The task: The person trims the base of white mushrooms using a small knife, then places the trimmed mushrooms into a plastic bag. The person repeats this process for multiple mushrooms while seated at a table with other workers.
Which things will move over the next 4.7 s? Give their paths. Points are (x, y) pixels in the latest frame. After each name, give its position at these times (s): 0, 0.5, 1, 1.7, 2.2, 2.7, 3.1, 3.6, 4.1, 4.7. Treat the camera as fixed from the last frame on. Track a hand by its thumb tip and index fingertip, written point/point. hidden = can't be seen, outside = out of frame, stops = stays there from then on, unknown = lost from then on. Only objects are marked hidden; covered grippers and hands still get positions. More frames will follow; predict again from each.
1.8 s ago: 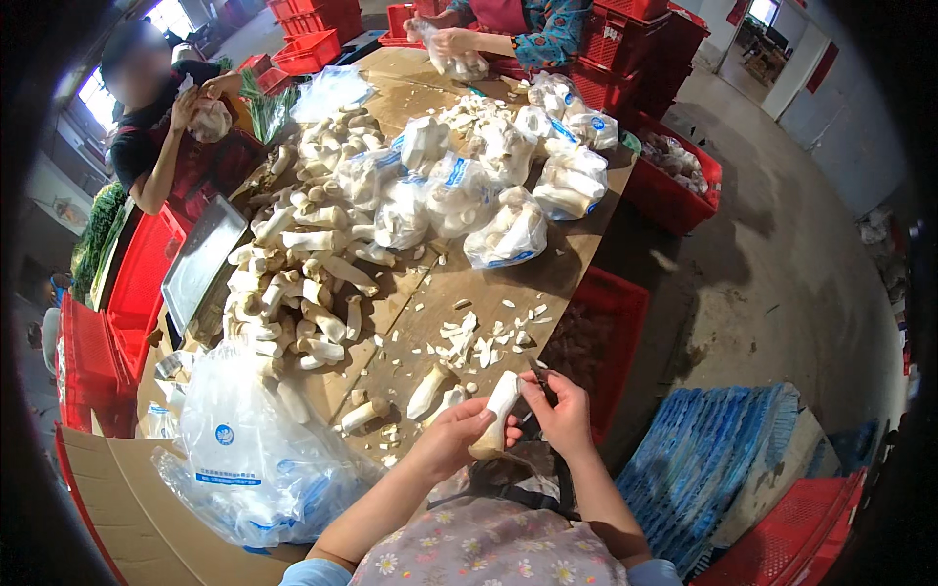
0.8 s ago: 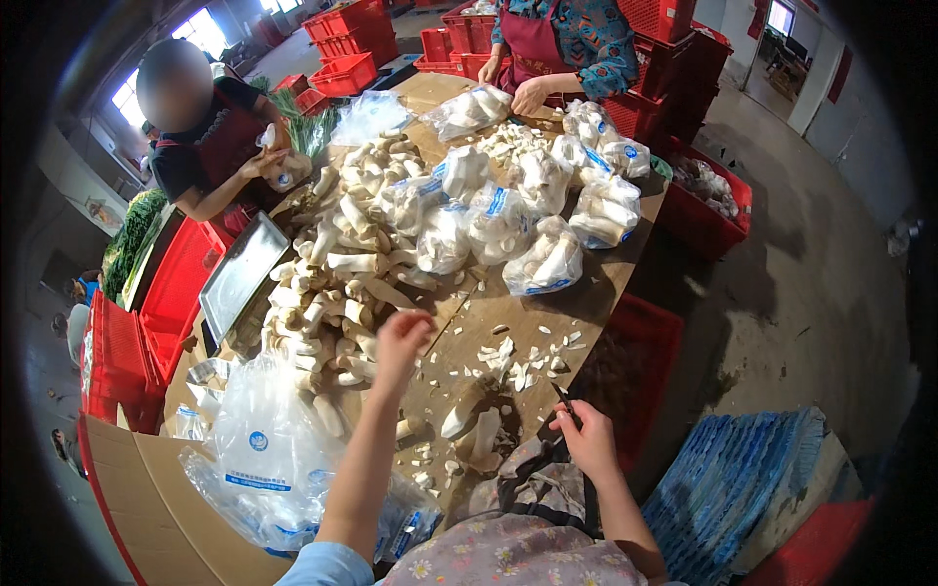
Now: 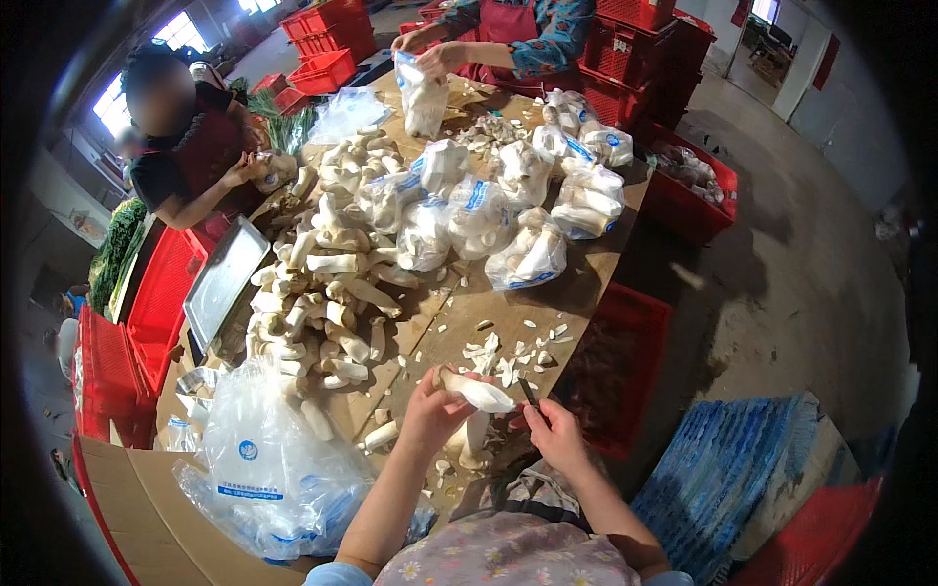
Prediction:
small knife: (532, 398) (548, 379) (519, 398) (516, 397) (515, 399) (537, 399) (526, 399) (513, 406) (523, 404) (521, 400)
white king oyster mushroom: (476, 391) (494, 392) (500, 393) (500, 391) (501, 392) (500, 399) stops
left hand: (459, 396)/(457, 371) (491, 408)/(480, 387) (496, 402)/(490, 391) (494, 404)/(488, 395) (494, 402)/(488, 394) (498, 404)/(491, 399) (507, 410)/(494, 399) (501, 408)/(489, 405) stops
right hand: (527, 409)/(519, 411) (542, 400)/(536, 394) (534, 416)/(539, 412) (528, 414)/(533, 412) (526, 420)/(530, 415) (535, 426)/(537, 420) (539, 420)/(541, 413) (528, 423)/(530, 420) stops

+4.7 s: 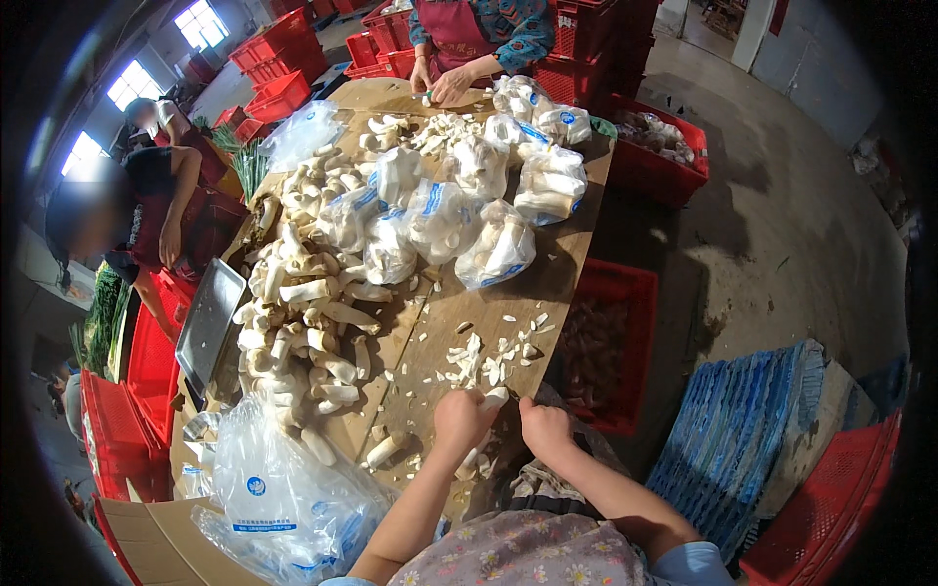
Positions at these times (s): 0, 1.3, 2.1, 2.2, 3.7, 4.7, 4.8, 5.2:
small knife: (514, 396) (519, 391) (514, 389) (514, 389) (513, 400) (526, 380) (517, 385) (511, 391)
white king oyster mushroom: (491, 401) (444, 365) hidden hidden hidden hidden hidden hidden
white king oyster mushroom: hidden hidden (469, 451) (469, 450) (490, 399) (485, 410) stops
left hand: (495, 409)/(481, 407) (434, 366)/(439, 374) (460, 435)/(457, 428) (461, 435)/(458, 429) (489, 410)/(488, 404) (469, 408)/(489, 412) stops
right hand: (529, 415)/(531, 411) (529, 410)/(531, 404) (530, 412)/(531, 402) (530, 411)/(531, 402) (526, 424)/(528, 421) (545, 401)/(545, 399) (537, 405)/(536, 403) (535, 409)/(534, 408)

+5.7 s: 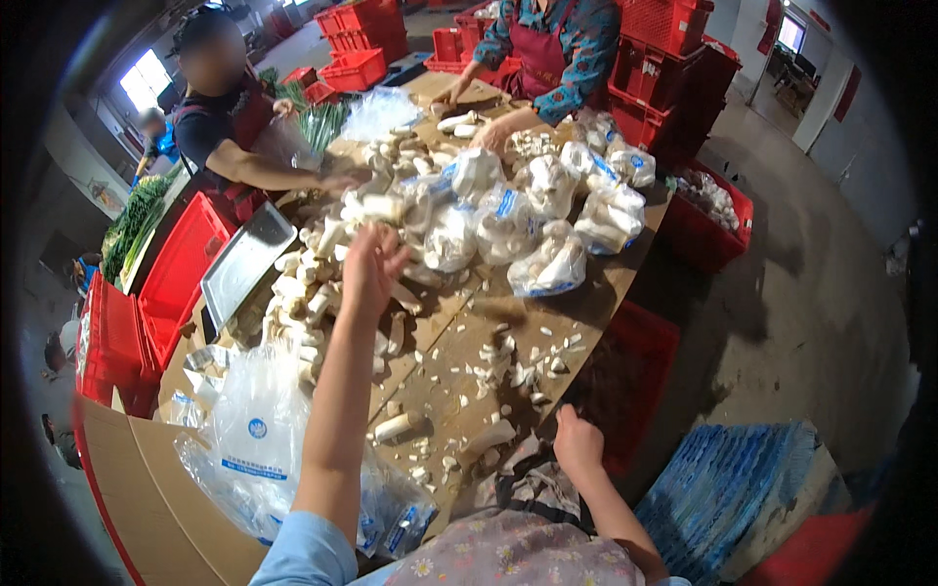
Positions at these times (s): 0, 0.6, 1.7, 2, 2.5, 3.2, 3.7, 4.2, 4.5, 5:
small knife: (558, 412) (560, 410) (613, 391) (609, 395) (656, 396) (641, 386) (645, 389) (615, 390) (554, 402) (552, 401)
white king oyster mushroom: (488, 439) (506, 426) (567, 416) (565, 409) (591, 425) (574, 400) (368, 216) hidden hidden hidden
white king oyster mushroom: (399, 426) (399, 426) (399, 426) (399, 426) (399, 426) (399, 426) (399, 426) (400, 424) (460, 394) (525, 405)
left hand: (385, 234)/(391, 227) (507, 429)/(511, 420) (558, 425)/(567, 414) (561, 427)/(556, 403) (566, 449)/(553, 382) (544, 409)/(551, 382) (396, 250)/(365, 227) (411, 433)/(404, 418) (452, 392)/(461, 366) (517, 407)/(515, 380)
right hand: (560, 421)/(564, 420) (547, 422)/(548, 415) (583, 410)/(589, 388) (578, 421)/(587, 386) (619, 436)/(634, 412) (615, 405)/(625, 377) (624, 399)/(627, 378) (598, 405)/(596, 395) (548, 412)/(536, 414) (548, 413)/(541, 414)

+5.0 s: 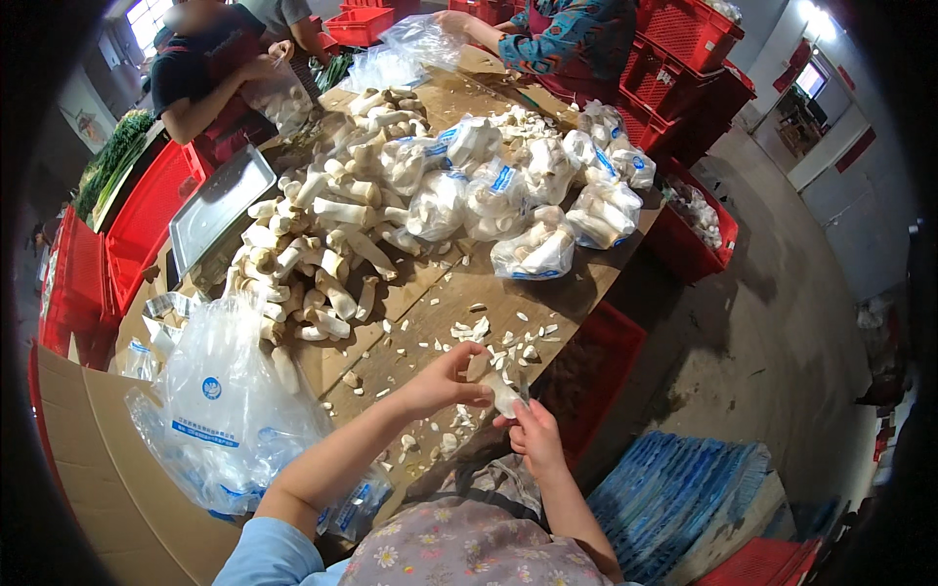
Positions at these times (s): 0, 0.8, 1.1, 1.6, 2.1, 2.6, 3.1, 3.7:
small knife: (523, 390) (539, 391) (544, 402) (575, 382) (576, 404) (579, 429) (583, 404) (542, 405)
white king oyster mushroom: (498, 391) (524, 394) (526, 392) (498, 387) (317, 161) hidden hidden hidden
clear plastic bag of mushrooms: (495, 201) (495, 201) (495, 201) (495, 201) (495, 201) (498, 202) (520, 247) (433, 402)
left hand: (488, 391)/(489, 363) (504, 417)/(494, 401) (506, 416)/(497, 406) (488, 398)/(464, 380) (374, 195)/(354, 207) (490, 191)/(491, 186) (449, 199)/(467, 201) (413, 408)/(408, 402)
right hand: (518, 401)/(510, 401) (553, 409)/(555, 401) (561, 412)/(562, 404) (574, 403)/(572, 404) (574, 421)/(576, 423) (576, 439)/(580, 447) (580, 413)/(579, 416) (541, 416)/(539, 419)

